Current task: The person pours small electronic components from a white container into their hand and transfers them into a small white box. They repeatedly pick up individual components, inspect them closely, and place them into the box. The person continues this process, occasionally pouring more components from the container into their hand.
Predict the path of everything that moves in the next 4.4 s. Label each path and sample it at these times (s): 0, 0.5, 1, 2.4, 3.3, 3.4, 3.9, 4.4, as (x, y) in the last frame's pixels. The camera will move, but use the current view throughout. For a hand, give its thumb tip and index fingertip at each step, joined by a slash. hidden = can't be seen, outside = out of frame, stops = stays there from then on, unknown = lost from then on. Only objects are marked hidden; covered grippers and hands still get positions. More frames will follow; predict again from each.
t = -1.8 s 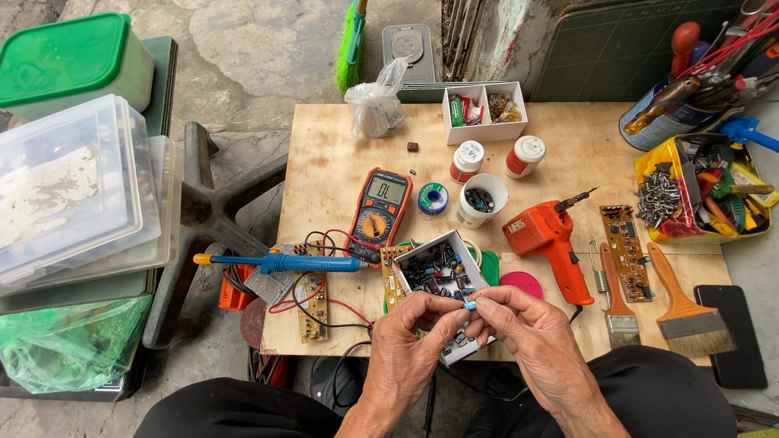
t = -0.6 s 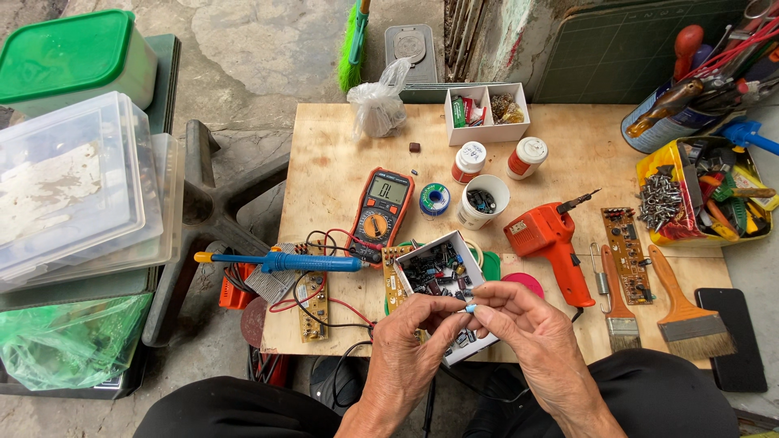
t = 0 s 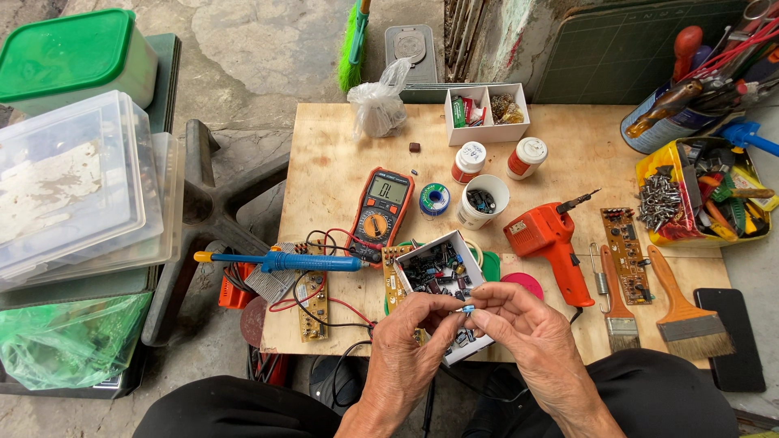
left hand: (461, 316)/(462, 312) (462, 315)/(463, 310) (460, 316)/(462, 310) (459, 316)/(457, 308) (453, 310)/(455, 283) stops
right hand: (476, 317)/(472, 296) (478, 317)/(474, 297) (475, 320)/(473, 299) (478, 318)/(475, 297) (470, 316)/(462, 310) stops

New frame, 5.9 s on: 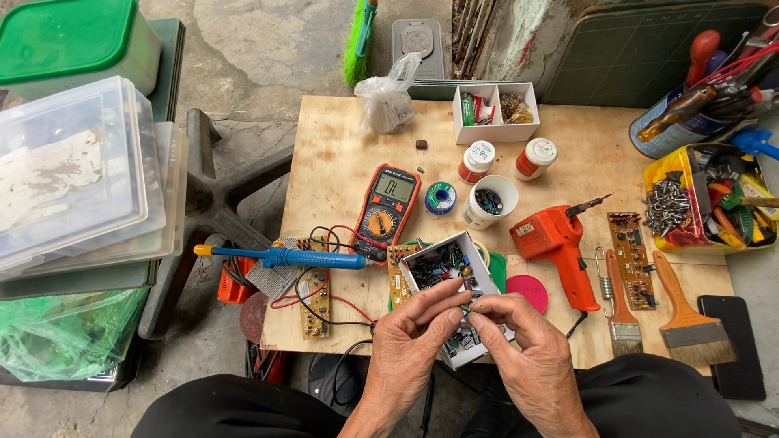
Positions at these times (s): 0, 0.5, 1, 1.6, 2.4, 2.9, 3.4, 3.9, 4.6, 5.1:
white plastic container: (491, 201) (491, 201) (495, 197) (552, 250) (511, 329) (516, 327) (513, 325) (539, 282) (498, 202) (481, 213)
handful of small electronic components: hidden hidden hidden hidden (463, 319) (464, 309) (450, 301) (434, 293) (424, 283) (434, 285)
left hand: (459, 316)/(460, 281) (453, 289)/(458, 259) (501, 227)/(495, 186) (590, 265)/(530, 195) (441, 265)/(486, 262) (438, 265)/(472, 246) (427, 264)/(461, 247) (409, 257)/(445, 236) (394, 248)/(428, 225) (404, 251)/(439, 226)
right hand: (474, 321)/(472, 312) (468, 318)/(468, 309) (497, 306)/(483, 292) (538, 284)/(607, 227) (514, 368)/(504, 286) (506, 359)/(523, 281) (497, 358)/(519, 282) (506, 314)/(560, 245) (474, 214)/(518, 187) (491, 251)/(496, 229)

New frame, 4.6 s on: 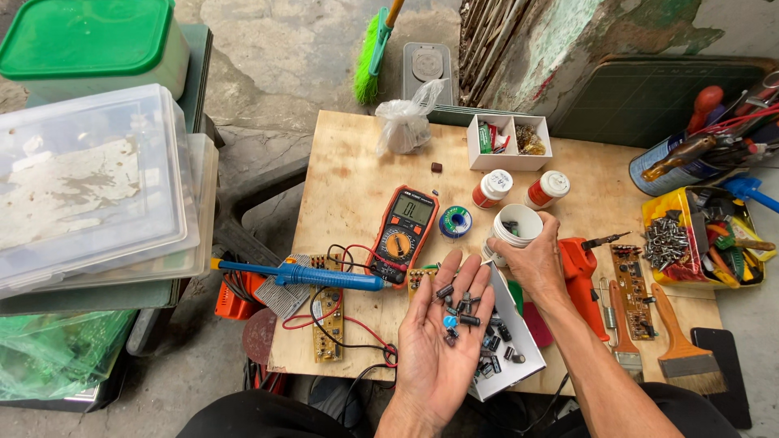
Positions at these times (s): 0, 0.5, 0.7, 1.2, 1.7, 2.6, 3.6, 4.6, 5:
handful of small electronic components: (455, 314) (465, 317) (474, 321) (472, 327) (477, 328) stops
small teal capacitor: hidden hidden hidden hidden (513, 312) (507, 317) (507, 319) stops
left hand: (426, 278)/(458, 255) (437, 281)/(470, 257) (442, 284)/(482, 261) (445, 287)/(492, 265) (456, 290)/(487, 266) (459, 292)/(490, 269) stops
right hand: (491, 242)/(533, 218) (525, 286)/(528, 264) (500, 332)/(495, 316) (475, 331)/(475, 328) (517, 316)/(515, 315) (524, 319)/(515, 309) (520, 324)/(516, 316) (516, 329)/(509, 317) (516, 330)/(512, 316)

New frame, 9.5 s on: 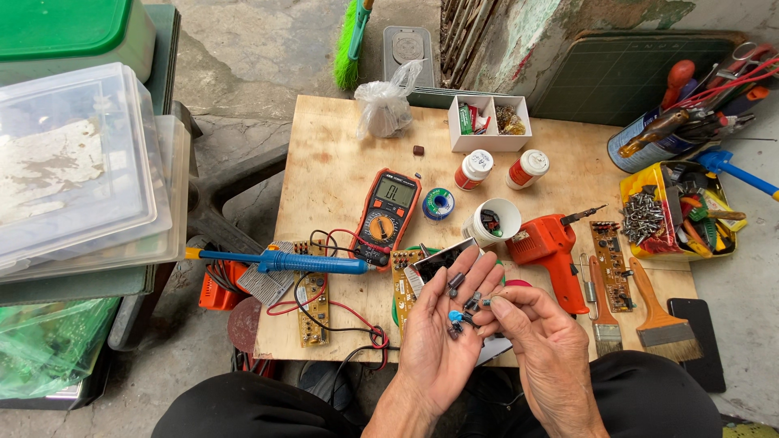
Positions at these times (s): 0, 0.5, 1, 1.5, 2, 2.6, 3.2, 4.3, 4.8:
handful of small electronic components: (461, 308) (463, 309) (466, 310) (466, 309) (447, 300) (452, 303) stops
small teal capacitor: (484, 302) (486, 300) (489, 293) (487, 293) (492, 317) hidden hidden hidden hidden
left hand: (444, 270)/(475, 248) (449, 269)/(476, 251) (480, 285)/(482, 253) (477, 282)/(482, 253) (432, 263)/(457, 243) (436, 265)/(464, 244) stops
right hand: (500, 306)/(495, 294) (500, 305)/(494, 292) (499, 297)/(495, 287) (500, 297)/(493, 286) (502, 319)/(498, 310) (473, 306)/(483, 288) (491, 298)/(487, 292) (502, 294)/(495, 290) (493, 289)/(489, 287)

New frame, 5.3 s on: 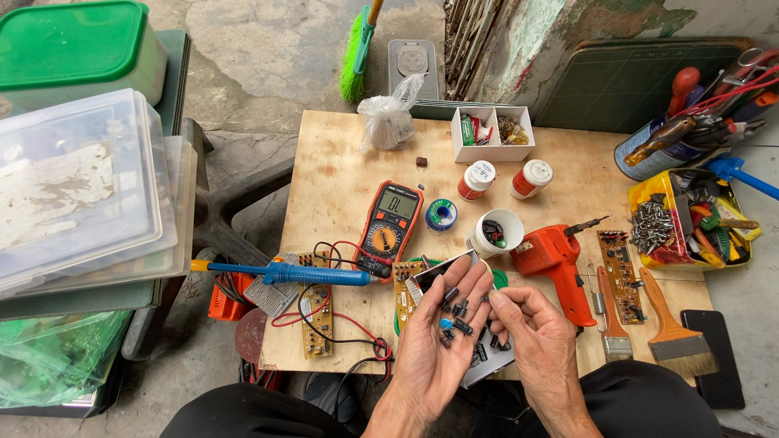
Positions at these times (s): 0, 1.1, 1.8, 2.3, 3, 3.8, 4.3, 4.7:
right hand: (495, 297)/(492, 298) (498, 299)/(491, 303) (499, 301)/(492, 304) (500, 301)/(493, 299) (509, 299)/(500, 303) (495, 320)/(481, 311) (500, 317)/(493, 297) (491, 315)/(484, 301)

